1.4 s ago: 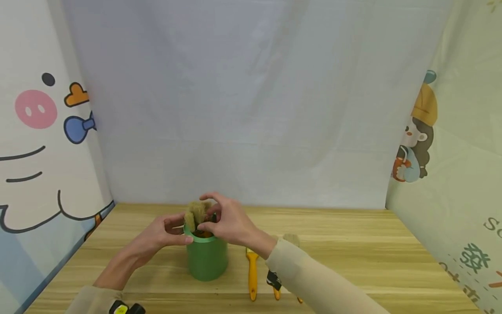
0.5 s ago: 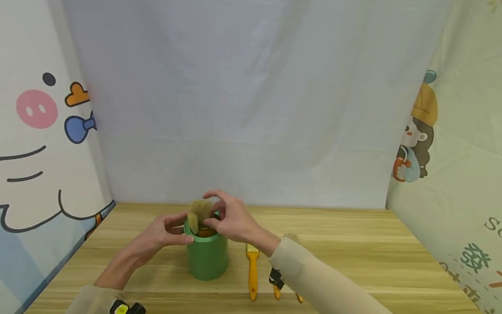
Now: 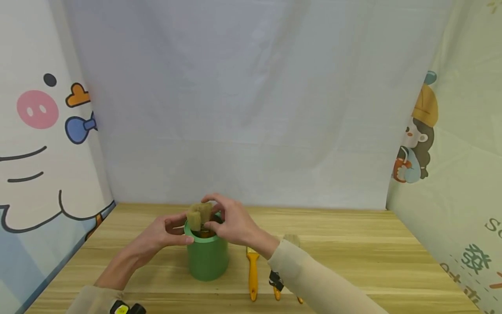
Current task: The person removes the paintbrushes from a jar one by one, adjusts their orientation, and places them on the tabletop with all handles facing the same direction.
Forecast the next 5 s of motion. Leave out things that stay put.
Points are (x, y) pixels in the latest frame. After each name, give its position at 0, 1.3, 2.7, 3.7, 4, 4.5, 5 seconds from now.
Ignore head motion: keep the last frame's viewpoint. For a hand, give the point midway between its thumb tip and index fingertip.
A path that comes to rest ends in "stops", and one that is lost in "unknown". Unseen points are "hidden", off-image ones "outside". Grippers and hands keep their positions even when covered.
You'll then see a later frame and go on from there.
wide yellow-handled paintbrush: (206, 222) (215, 199) (292, 216) (330, 253) (327, 258) (325, 263) (326, 263)
right hand: (203, 210) (219, 176) (284, 195) (313, 225) (311, 231) (310, 235) (310, 236)

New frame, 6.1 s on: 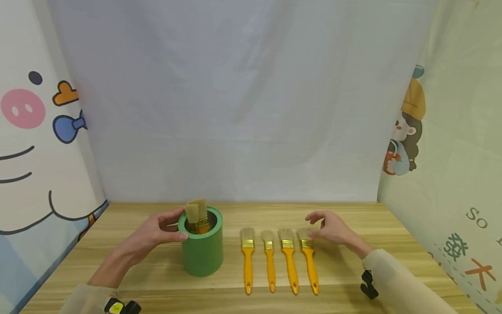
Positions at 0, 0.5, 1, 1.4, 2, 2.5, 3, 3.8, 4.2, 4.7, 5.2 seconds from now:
wide yellow-handled paintbrush: (203, 222) (203, 222) (203, 222) (203, 220) (204, 221) (208, 215) (209, 213) (212, 200) (217, 188) (242, 188) (281, 217)
right hand: (299, 223) (250, 214) (210, 206) (200, 205) (198, 208) (206, 202) (208, 194) (213, 176) (219, 164) (244, 164) (280, 190)

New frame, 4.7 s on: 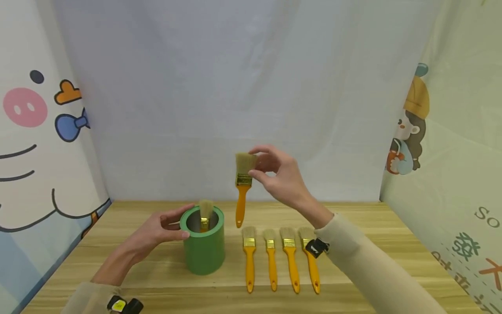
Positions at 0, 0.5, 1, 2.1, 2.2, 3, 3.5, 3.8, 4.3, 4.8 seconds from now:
wide yellow-handled paintbrush: (243, 188) (283, 216) (318, 224) (336, 252) (336, 252) (334, 255) (334, 254) (334, 253) (330, 250) (330, 250)
right hand: (246, 164) (281, 190) (316, 198) (326, 222) (326, 223) (323, 229) (323, 230) (323, 230) (321, 222) (283, 214)

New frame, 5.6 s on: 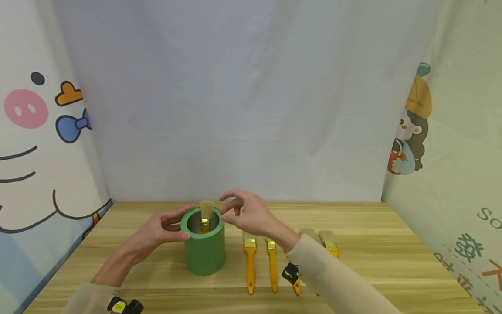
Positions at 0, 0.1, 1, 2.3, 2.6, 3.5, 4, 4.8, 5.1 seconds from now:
narrow yellow-handled paintbrush: (206, 225) (206, 225) (195, 224) (205, 221) (209, 214) (233, 186) (265, 212) (305, 230) (326, 234)
right hand: (219, 207) (216, 206) (196, 210) (202, 201) (207, 193) (235, 164) (262, 186) (299, 203) (318, 206)

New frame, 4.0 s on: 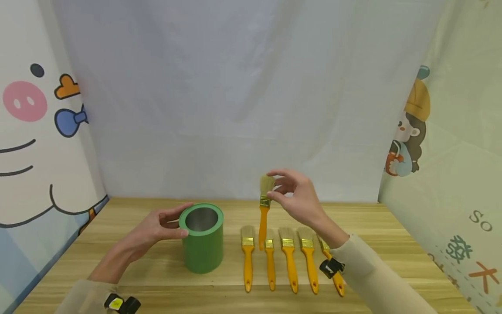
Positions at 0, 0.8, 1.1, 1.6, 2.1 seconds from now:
narrow yellow-handled paintbrush: (264, 209) (303, 229) (324, 233) (351, 251) (351, 259)
right hand: (262, 184) (298, 201) (317, 205) (338, 221) (338, 232)

